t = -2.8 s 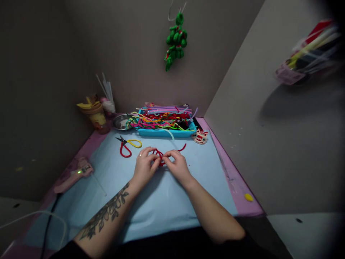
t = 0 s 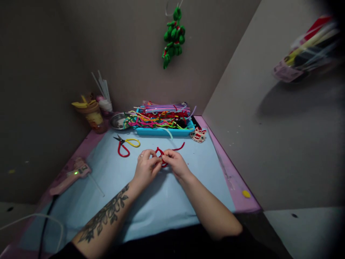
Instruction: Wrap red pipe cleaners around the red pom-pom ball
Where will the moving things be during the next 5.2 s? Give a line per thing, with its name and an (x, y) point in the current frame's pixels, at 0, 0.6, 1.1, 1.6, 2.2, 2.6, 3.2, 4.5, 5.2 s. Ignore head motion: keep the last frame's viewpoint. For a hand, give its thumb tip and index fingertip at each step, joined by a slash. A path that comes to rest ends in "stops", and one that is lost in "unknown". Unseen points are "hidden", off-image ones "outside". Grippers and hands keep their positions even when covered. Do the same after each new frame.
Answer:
red woven pipe-cleaner ball frame: (161, 156) (161, 157) (158, 153) (158, 153) (157, 152) (158, 152) (157, 151) (159, 148) (160, 152)

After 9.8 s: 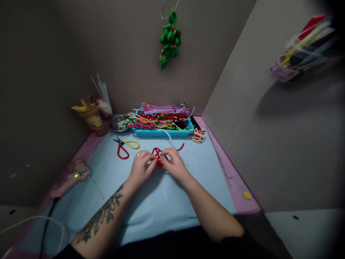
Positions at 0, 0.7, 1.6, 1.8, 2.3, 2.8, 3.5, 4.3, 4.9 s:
red woven pipe-cleaner ball frame: (158, 158) (159, 166) (162, 152) (158, 153) (154, 154) (157, 152) (155, 153) (155, 148) (160, 151)
left hand: (156, 160)/(157, 161) (156, 160)/(157, 161) (149, 152)/(145, 141) (162, 161)/(150, 143) (158, 160)/(153, 146) (150, 152)/(150, 148) (148, 152)/(144, 143) (160, 159)/(157, 157) (152, 153)/(154, 154)
right hand: (161, 157)/(161, 157) (162, 158)/(160, 162) (168, 149)/(167, 151) (166, 148)/(166, 151) (162, 154)/(161, 152) (161, 155)/(163, 151) (160, 157)/(160, 156) (160, 155)/(160, 154) (165, 152)/(166, 149)

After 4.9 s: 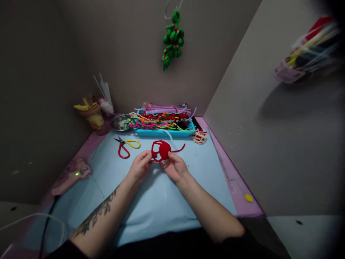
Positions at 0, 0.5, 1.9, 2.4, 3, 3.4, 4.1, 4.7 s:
red woven pipe-cleaner ball frame: (161, 151) (163, 152) (162, 155) (158, 157) (161, 154) (161, 155) (156, 150) (154, 156)
left hand: (153, 153)/(155, 154) (154, 155)/(154, 158) (150, 152)/(154, 154) (151, 153)/(152, 157) (157, 155)/(150, 144) (159, 157)/(152, 148) (151, 151)/(150, 146) (150, 152)/(144, 147)
right hand: (166, 152)/(167, 150) (168, 153)/(164, 147) (167, 157)/(163, 156) (167, 157)/(161, 154) (165, 152)/(162, 152) (163, 154)/(159, 154) (167, 152)/(167, 148) (161, 157)/(162, 159)

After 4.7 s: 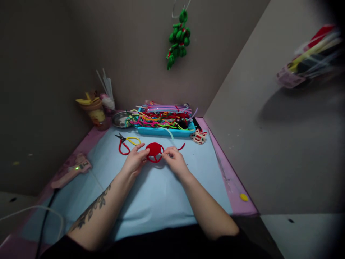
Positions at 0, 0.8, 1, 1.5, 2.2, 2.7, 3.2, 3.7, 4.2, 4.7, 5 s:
red woven pipe-cleaner ball frame: (155, 153) (155, 153) (155, 151) (158, 151) (163, 158) (150, 147) (151, 151) (151, 151) (155, 153) stops
short red pipe cleaner: (181, 147) (181, 147) (181, 147) (181, 147) (181, 147) (179, 147) (171, 149) hidden hidden hidden hidden
left hand: (152, 149)/(145, 144) (150, 148)/(145, 143) (149, 148)/(144, 140) (156, 155)/(154, 143) (158, 159)/(160, 156) (148, 150)/(147, 151) (148, 150)/(150, 149) (151, 155)/(153, 153) (157, 157)/(157, 156) stops
right hand: (162, 154)/(163, 156) (159, 157)/(161, 153) (159, 155)/(162, 155) (161, 152)/(163, 152) (161, 156)/(163, 149) (183, 148)/(181, 148) (174, 149)/(172, 151) (158, 155)/(154, 156) (161, 154)/(158, 155) (159, 155)/(156, 155) (159, 156)/(156, 158)

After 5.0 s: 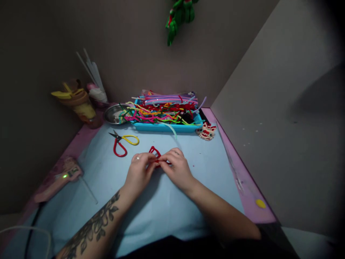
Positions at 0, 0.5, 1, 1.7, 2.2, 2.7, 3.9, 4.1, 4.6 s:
red woven pipe-cleaner ball frame: (155, 156) (155, 157) (154, 158) (155, 157) (156, 169) (158, 161) (162, 160) (161, 161) (159, 163)
left hand: (156, 162)/(155, 160) (155, 161)/(157, 162) (155, 161)/(157, 165) (155, 162)/(158, 161) (156, 162)/(155, 159) (157, 162)/(159, 159) (160, 163)/(162, 157) (158, 162)/(161, 158) (158, 163)/(159, 158)
right hand: (160, 160)/(157, 163) (160, 160)/(158, 163) (160, 162)/(156, 162) (161, 161)/(159, 164) (159, 168)/(154, 169) (164, 158)/(162, 161) (167, 159)/(163, 161) (166, 158)/(164, 161) (165, 161)/(161, 163)

